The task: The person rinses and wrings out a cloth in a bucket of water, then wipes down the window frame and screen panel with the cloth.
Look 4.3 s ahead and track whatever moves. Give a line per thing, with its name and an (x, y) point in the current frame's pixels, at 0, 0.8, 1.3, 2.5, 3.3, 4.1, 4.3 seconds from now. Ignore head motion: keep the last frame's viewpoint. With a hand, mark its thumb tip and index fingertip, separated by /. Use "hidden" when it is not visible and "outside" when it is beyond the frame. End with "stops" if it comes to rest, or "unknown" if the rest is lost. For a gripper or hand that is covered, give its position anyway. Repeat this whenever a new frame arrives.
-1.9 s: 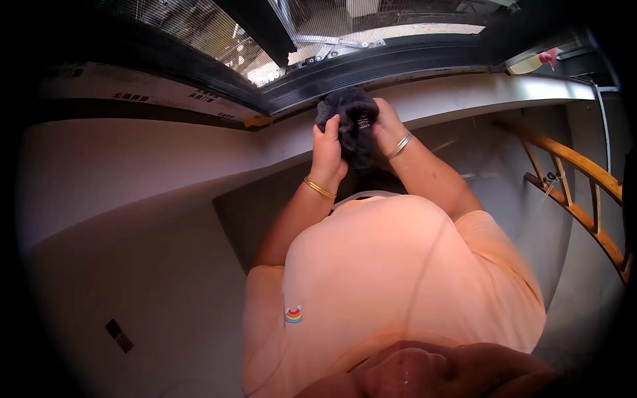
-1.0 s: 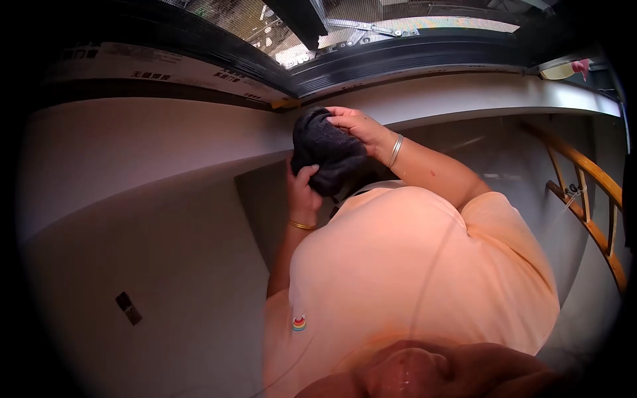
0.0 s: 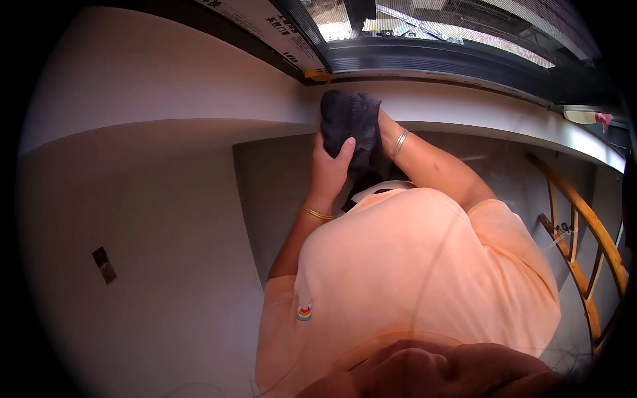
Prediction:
dark gray cleaning cloth: (350, 126) (341, 103) (335, 99) (339, 97) (345, 103) (358, 97) (369, 92)
left hand: (351, 141)/(335, 120) (345, 118)/(312, 91) (338, 111)/(307, 86) (346, 120)/(322, 85) (345, 110)/(322, 88) (352, 105)/(337, 78) (363, 102)/(352, 73)
right hand: (347, 101)/(334, 108) (327, 88)/(312, 90) (324, 89)/(310, 91) (320, 89)/(308, 90) (346, 84)/(334, 86) (372, 77)/(356, 76) (388, 73)/(370, 69)

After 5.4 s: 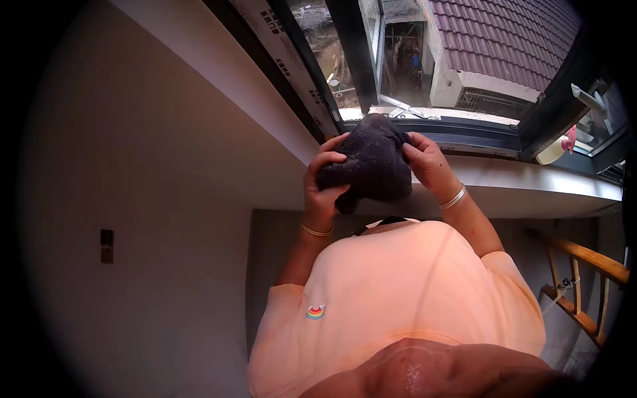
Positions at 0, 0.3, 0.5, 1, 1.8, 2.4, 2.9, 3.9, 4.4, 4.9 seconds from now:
dark gray cleaning cloth: (370, 163) (348, 175) (349, 190) (402, 241) (447, 328) outside outside outside outside outside
left hand: (350, 187)/(344, 159) (317, 197)/(306, 183) (313, 206)/(303, 189) (382, 231)/(395, 213) (464, 311)/(478, 311) outside outside outside outside outside
right hand: (405, 146)/(394, 137) (413, 148)/(408, 138) (413, 173)/(410, 164) (420, 274)/(444, 210) (422, 373)/(426, 368) (273, 333)/(271, 329) outside/(291, 394) outside outside outside

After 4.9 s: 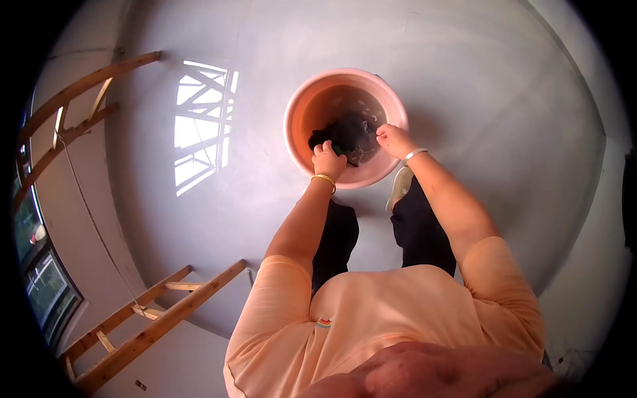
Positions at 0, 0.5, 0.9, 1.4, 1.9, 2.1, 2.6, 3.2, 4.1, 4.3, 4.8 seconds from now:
dark gray cleaning cloth: (336, 139) (346, 137) (341, 153) (344, 132) (336, 135) (335, 148) (342, 140) (340, 124) (341, 138) (342, 128) (342, 131)
left hand: (341, 157)/(327, 143) (344, 143)/(333, 140) (315, 131)/(328, 126) (326, 127)/(332, 124) (316, 129)/(331, 126) (312, 129)/(325, 124) (330, 127)/(339, 123) (340, 128)/(332, 130) (344, 126)/(347, 121) (330, 123)/(335, 119) (354, 143)/(341, 136)
right hand: (377, 138)/(378, 132) (353, 135)/(349, 125) (347, 166)/(335, 160) (331, 110)/(343, 105) (334, 138)/(327, 127) (340, 166)/(332, 160) (332, 125)/(336, 121) (365, 131)/(363, 120) (330, 128)/(334, 120) (333, 113)/(339, 105) (355, 133)/(348, 115)

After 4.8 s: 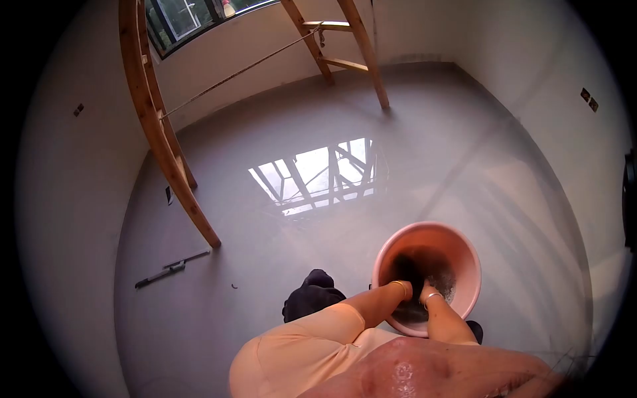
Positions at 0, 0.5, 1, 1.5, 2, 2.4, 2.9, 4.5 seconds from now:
dark gray cleaning cloth: (414, 282) (421, 284) (440, 281) (440, 288) (441, 288) (448, 284) (451, 293) (420, 240)
left hand: (411, 297)/(408, 284) (417, 263)/(421, 277) (438, 267)/(450, 271) (436, 267)/(449, 276) (438, 263)/(453, 272) (447, 275)/(448, 265) (455, 303)/(460, 298) (404, 212)/(418, 212)
right hand: (419, 292)/(429, 278) (427, 275)/(433, 259) (463, 262)/(463, 259) (464, 266)/(449, 265) (459, 277)/(453, 278) (472, 269)/(459, 268) (443, 265)/(433, 268) (434, 275)/(425, 279)

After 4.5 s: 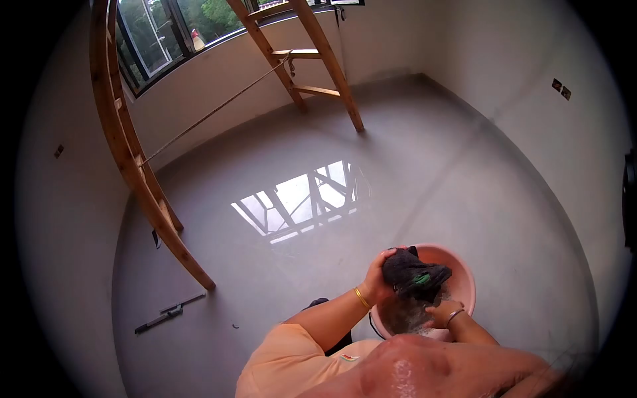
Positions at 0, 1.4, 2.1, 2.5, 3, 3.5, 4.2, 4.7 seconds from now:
dark gray cleaning cloth: (412, 275) outside outside outside outside outside outside outside
left hand: (394, 252)/(407, 249) outside outside outside outside (344, 22)/(337, 25) (325, 40)/(322, 44) (324, 41)/(320, 46)
right hand: (429, 296)/(421, 301) outside outside outside outside outside outside outside

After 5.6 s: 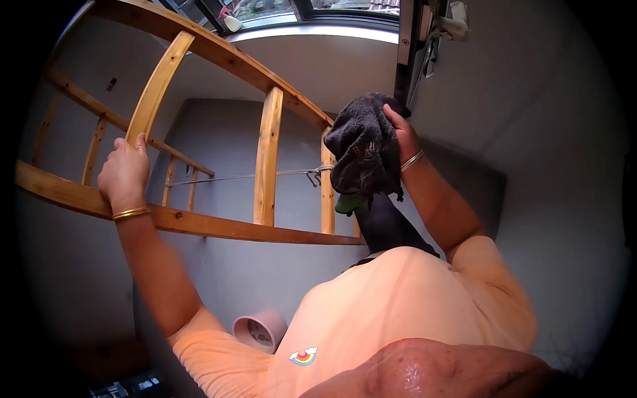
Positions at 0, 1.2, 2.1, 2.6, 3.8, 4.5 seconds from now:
dark gray cleaning cloth: (364, 147) (345, 54) outside outside hidden hidden
left hand: (139, 133)/(123, 152) (142, 129)/(120, 140) (90, 58)/(77, 62) unknown
right hand: (385, 106)/(364, 110) (363, 31)/(358, 30) outside outside unknown

